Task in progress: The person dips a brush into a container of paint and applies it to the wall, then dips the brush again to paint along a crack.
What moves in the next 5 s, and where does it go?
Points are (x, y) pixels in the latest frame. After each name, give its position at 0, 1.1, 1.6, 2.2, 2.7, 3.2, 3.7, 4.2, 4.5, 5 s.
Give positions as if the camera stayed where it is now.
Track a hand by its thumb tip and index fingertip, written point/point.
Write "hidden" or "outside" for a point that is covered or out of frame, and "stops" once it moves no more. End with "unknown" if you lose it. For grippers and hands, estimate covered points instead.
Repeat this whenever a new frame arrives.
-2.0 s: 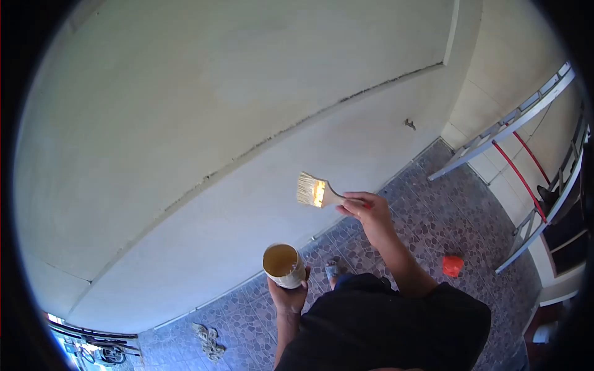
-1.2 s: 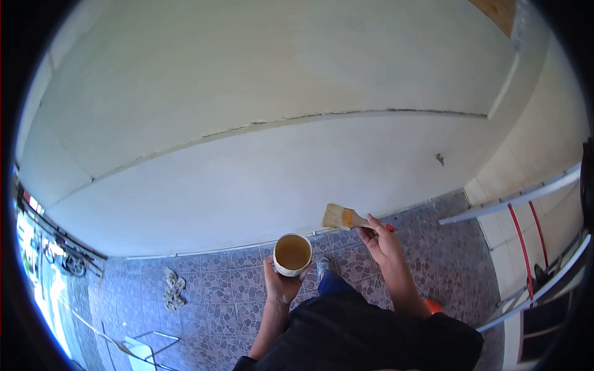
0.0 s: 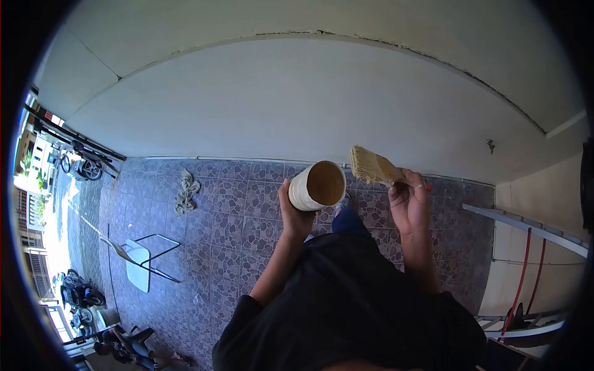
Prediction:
wooden paintbrush with red tip: (390, 173) (376, 180) (358, 194) (344, 203) (342, 197) (338, 201) (335, 211) (336, 217) (339, 222) (340, 226)
cream plastic paint container: (317, 185) (309, 189) (304, 187) (305, 192) (306, 196) (307, 201) (311, 206) (313, 207) (315, 209) (317, 213)
left hand: (284, 182)/(310, 177) (275, 182)/(299, 173) (273, 181)/(297, 173) (275, 180)/(298, 172) (276, 183)/(300, 174) (279, 185)/(307, 178) (283, 190)/(314, 182) (285, 192)/(318, 185) (288, 194)/(322, 186) (291, 197)/(320, 191)
right hand: (412, 170)/(403, 167) (393, 185)/(393, 178) (366, 197)/(374, 188) (336, 204)/(342, 196) (327, 191)/(336, 184) (335, 209)/(341, 195) (331, 216)/(340, 207) (330, 225)/(339, 214) (332, 230)/(343, 223) (333, 234)/(343, 225)

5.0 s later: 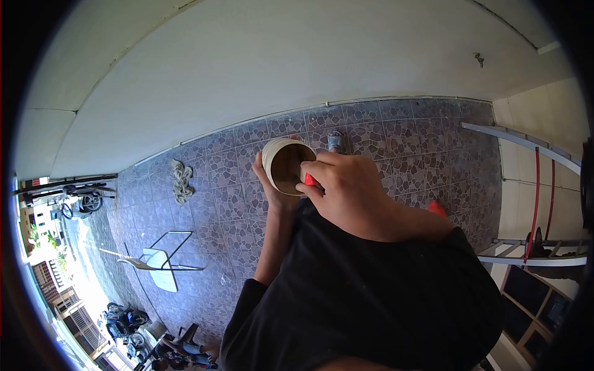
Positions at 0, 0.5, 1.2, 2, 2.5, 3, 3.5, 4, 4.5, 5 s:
wooden paintbrush with red tip: (307, 177) (306, 175) (305, 162) (326, 99) (360, 71) (369, 60) (388, 55) (390, 43) (385, 21) (397, 1)
cream plastic paint container: (289, 166) (292, 166) (288, 157) (310, 123) (325, 100) (335, 89) (336, 81) (338, 61) (347, 41) (357, 18)
left hand: (255, 156)/(284, 140) (255, 154)/(293, 137) (252, 149)/(286, 133) (274, 113)/(304, 105) (286, 88)/(315, 85) (300, 81)/(331, 84) (303, 74)/(334, 78) (305, 53)/(334, 56) (319, 35)/(346, 40) (337, 16)/(359, 19)
right hand: (302, 188)/(311, 176) (299, 185)/(308, 171) (297, 171)/(308, 160) (321, 96)/(340, 91) (353, 74)/(358, 66) (365, 55)/(380, 52) (409, 44)/(407, 43) (399, 34)/(393, 37) (395, 17)/(386, 15) (406, 1)/outside

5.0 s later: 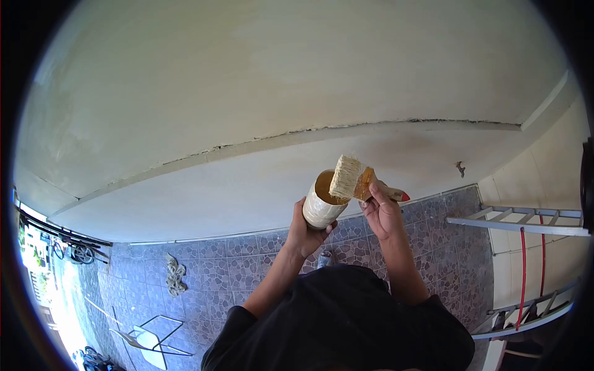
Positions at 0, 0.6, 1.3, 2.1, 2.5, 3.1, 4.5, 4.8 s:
wooden paintbrush with red tip: (366, 185) (330, 80) (391, 93) (324, 160) (306, 178) (361, 135) (209, 138) (351, 95)
cream plastic paint container: (326, 199) (307, 192) (249, 209) (241, 219) (234, 216) (240, 215) (235, 222) (242, 218)
left hand: (306, 199)/(328, 198) (288, 196)/(312, 194) (238, 210)/(262, 207) (234, 220)/(254, 215) (231, 218)/(249, 214) (234, 217)/(254, 212) (232, 220)/(248, 216) (237, 215)/(254, 212)
right hand: (375, 185)/(368, 178) (336, 79)/(334, 72) (390, 88)/(397, 87) (321, 160)/(321, 154) (304, 179)/(304, 172) (356, 137)/(360, 132) (206, 134)/(208, 128) (344, 93)/(350, 89)

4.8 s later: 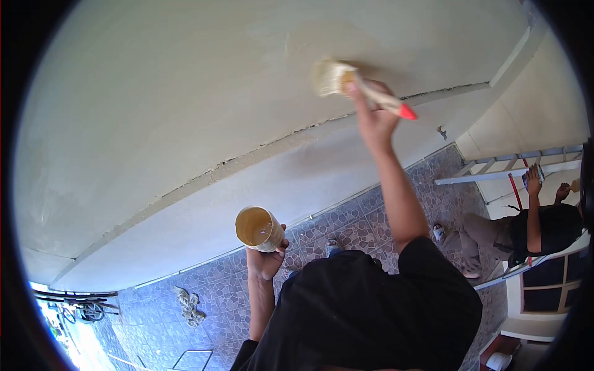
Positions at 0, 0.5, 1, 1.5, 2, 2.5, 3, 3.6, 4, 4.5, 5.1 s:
wooden paintbrush with red tip: (358, 87) (361, 64) (226, 90) (445, 65) (153, 101) (425, 34) (184, 91) (373, 66) (366, 82) (226, 137) (399, 93)
cream plastic paint container: (260, 230) (263, 232) (254, 238) (269, 225) (270, 227) (274, 223) (267, 231) (268, 230) (267, 234) (262, 238) (274, 230)
left hand: (254, 228)/(271, 221) (255, 231)/(275, 224) (246, 237)/(264, 232) (260, 223)/(279, 221) (260, 225)/(279, 222) (265, 221)/(285, 217) (258, 229)/(278, 223) (260, 228)/(278, 221) (257, 232)/(276, 227) (256, 236)/(273, 228) (270, 226)/(288, 220)
right hand: (352, 86)/(356, 82) (352, 60)/(358, 60) (218, 96)/(223, 91) (440, 56)/(443, 56) (158, 94)/(156, 86) (422, 27)/(422, 25) (187, 109)/(178, 87) (369, 62)/(372, 57) (356, 74)/(365, 77) (223, 138)/(222, 127) (395, 88)/(399, 85)

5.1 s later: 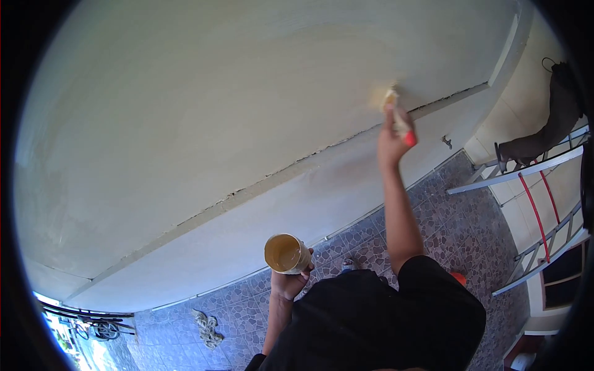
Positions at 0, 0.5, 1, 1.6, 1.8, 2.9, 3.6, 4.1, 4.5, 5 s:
wooden paintbrush with red tip: (396, 112) (314, 148) (433, 98) (375, 91) (444, 79) (358, 61) (433, 49) (254, 109) (391, 98) (263, 161)
cream plastic paint container: (287, 254) (281, 254) (288, 256) (298, 248) (293, 251) (308, 238) (299, 245) (286, 252) (278, 261) (267, 269)
left hand: (283, 251)/(300, 244) (277, 250)/(296, 242) (284, 250)/(303, 243) (294, 242)/(314, 237) (290, 247)/(309, 241) (303, 236)/(322, 231) (288, 241)/(311, 236) (279, 251)/(298, 243) (272, 258)/(290, 248) (261, 266)/(279, 255)
right hand: (392, 108)/(396, 105) (310, 150)/(314, 141) (428, 88)/(431, 90) (369, 86)/(373, 81) (439, 72)/(440, 73) (342, 56)/(349, 53) (422, 35)/(424, 37) (241, 115)/(247, 103) (383, 91)/(389, 87) (257, 162)/(256, 149)

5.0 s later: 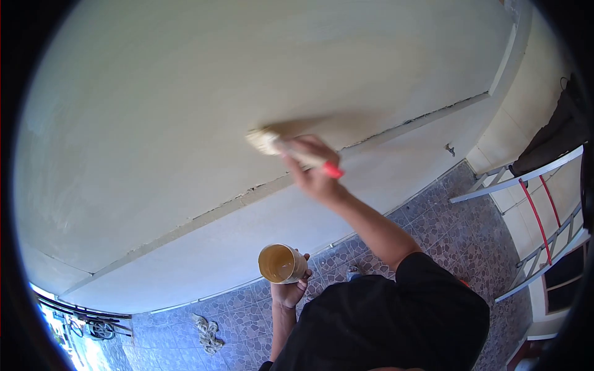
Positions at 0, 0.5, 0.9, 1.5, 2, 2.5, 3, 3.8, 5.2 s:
wooden paintbrush with red tip: (291, 152) (436, 131) (430, 118) (437, 117) (400, 143) (369, 158) (396, 137) (423, 126) (447, 112)
cream plastic paint container: (282, 264) (309, 249) (313, 248) (325, 237) (325, 232) (321, 235) (321, 239) (318, 245) (328, 240)
left hand: (276, 261)/(294, 251) (305, 244)/(325, 236) (308, 243)/(327, 232) (320, 232)/(338, 223) (321, 226)/(340, 219) (316, 231)/(335, 224) (317, 234)/(336, 227) (315, 240)/(334, 232) (326, 235)/(345, 228)
right hand: (286, 153)/(286, 141) (439, 126)/(438, 123) (429, 119)/(435, 111) (429, 118)/(433, 110) (396, 149)/(399, 140) (374, 160)/(376, 149) (400, 137)/(406, 128) (424, 124)/(428, 120) (443, 108)/(445, 103)

